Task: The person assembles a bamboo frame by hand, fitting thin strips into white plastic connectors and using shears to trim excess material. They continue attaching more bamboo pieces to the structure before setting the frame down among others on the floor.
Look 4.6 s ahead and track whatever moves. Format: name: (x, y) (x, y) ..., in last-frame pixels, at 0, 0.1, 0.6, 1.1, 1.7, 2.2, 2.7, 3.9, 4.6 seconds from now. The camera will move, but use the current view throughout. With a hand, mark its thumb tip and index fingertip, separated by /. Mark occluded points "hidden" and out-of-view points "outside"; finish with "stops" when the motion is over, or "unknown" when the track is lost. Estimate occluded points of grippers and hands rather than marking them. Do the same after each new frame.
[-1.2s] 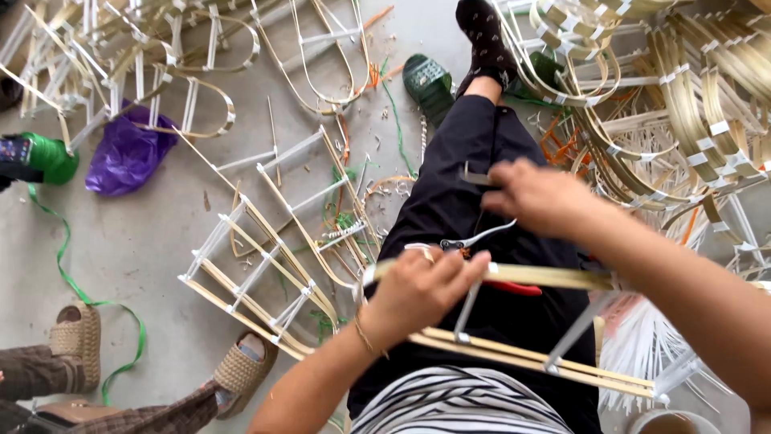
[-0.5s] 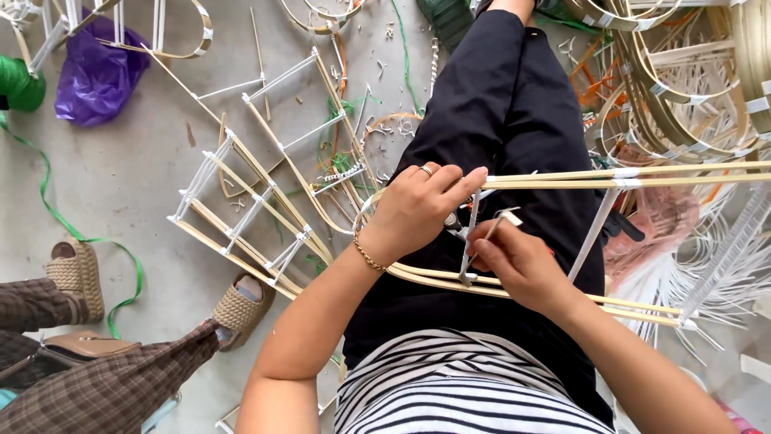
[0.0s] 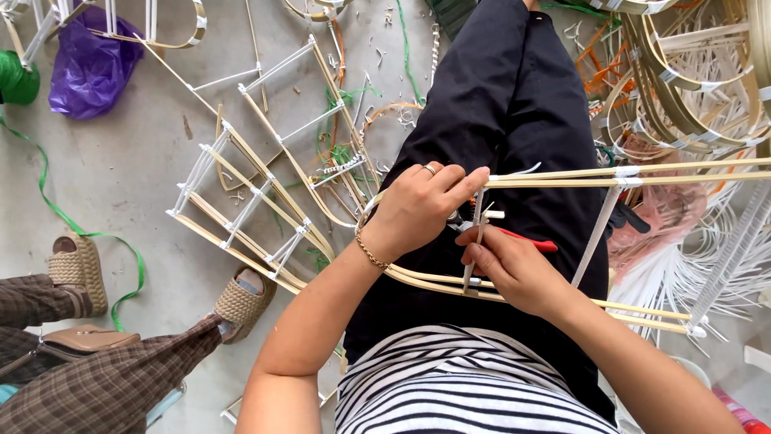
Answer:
U-shaped bamboo frame with white crossbars: (566, 241) (566, 242) (565, 250) (567, 264) (567, 269) (573, 273) (578, 271) (527, 144) (572, 50)
short bent bamboo strip: (479, 245) (479, 245) (484, 245) (478, 260) (478, 262) (477, 265) (476, 265) (575, 297) (645, 156)
left hand: (458, 195)/(484, 170) (458, 196)/(484, 170) (457, 202)/(485, 183) (462, 230)/(472, 219) (468, 244)/(480, 232) (473, 245)/(484, 241) (480, 251)/(484, 239) (391, 184)/(400, 162) (412, 169)/(405, 142)
right hand: (472, 246)/(461, 243) (472, 246)/(460, 241) (476, 258)/(488, 264) (469, 271)/(485, 281) (470, 277)/(488, 288) (470, 278)/(488, 288) (470, 277)/(487, 288) (572, 288)/(559, 296) (589, 161)/(594, 107)

